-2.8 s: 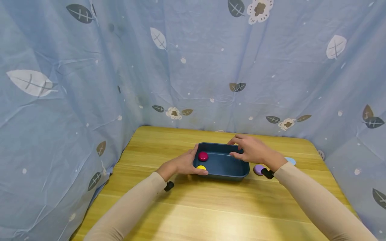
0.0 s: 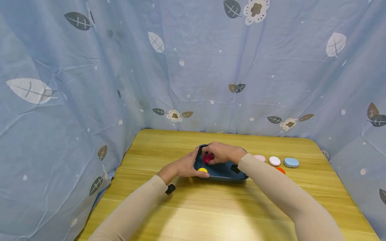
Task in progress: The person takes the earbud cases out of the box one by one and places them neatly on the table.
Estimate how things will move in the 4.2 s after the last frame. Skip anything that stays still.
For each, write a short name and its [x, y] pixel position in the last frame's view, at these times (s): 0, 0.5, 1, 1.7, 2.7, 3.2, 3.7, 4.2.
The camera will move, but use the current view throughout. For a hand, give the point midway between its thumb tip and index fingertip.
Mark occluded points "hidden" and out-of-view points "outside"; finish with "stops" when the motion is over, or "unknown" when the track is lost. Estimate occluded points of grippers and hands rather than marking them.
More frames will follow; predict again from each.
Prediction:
magenta earbud case: [209, 158] [212, 155] [222, 153] [249, 155] [293, 165] [298, 172] stops
right hand: [204, 161] [207, 159] [218, 157] [245, 157] [290, 167] [295, 175] stops

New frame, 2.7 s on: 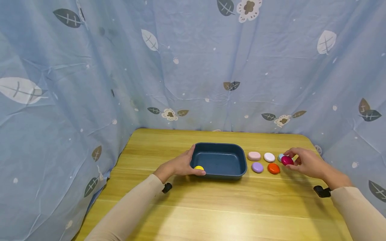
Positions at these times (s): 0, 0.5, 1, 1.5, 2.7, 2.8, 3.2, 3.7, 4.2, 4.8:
magenta earbud case: [287, 161] [292, 168] [291, 169] [289, 169] hidden hidden hidden [290, 169] stops
right hand: [284, 163] [289, 170] [289, 171] [288, 169] [238, 152] [233, 152] [215, 154] [201, 163] [198, 171] [195, 172]

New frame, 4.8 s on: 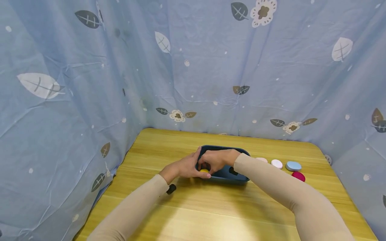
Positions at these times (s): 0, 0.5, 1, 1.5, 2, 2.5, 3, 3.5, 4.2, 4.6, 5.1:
yellow earbud case: [204, 171] [205, 171] [205, 166] [214, 161] [227, 160] [242, 163] [254, 169] [263, 178] [269, 188] stops
right hand: [201, 175] [200, 175] [202, 168] [211, 163] [225, 162] [239, 166] [251, 171] [260, 181] [266, 190] [266, 191] [267, 187]

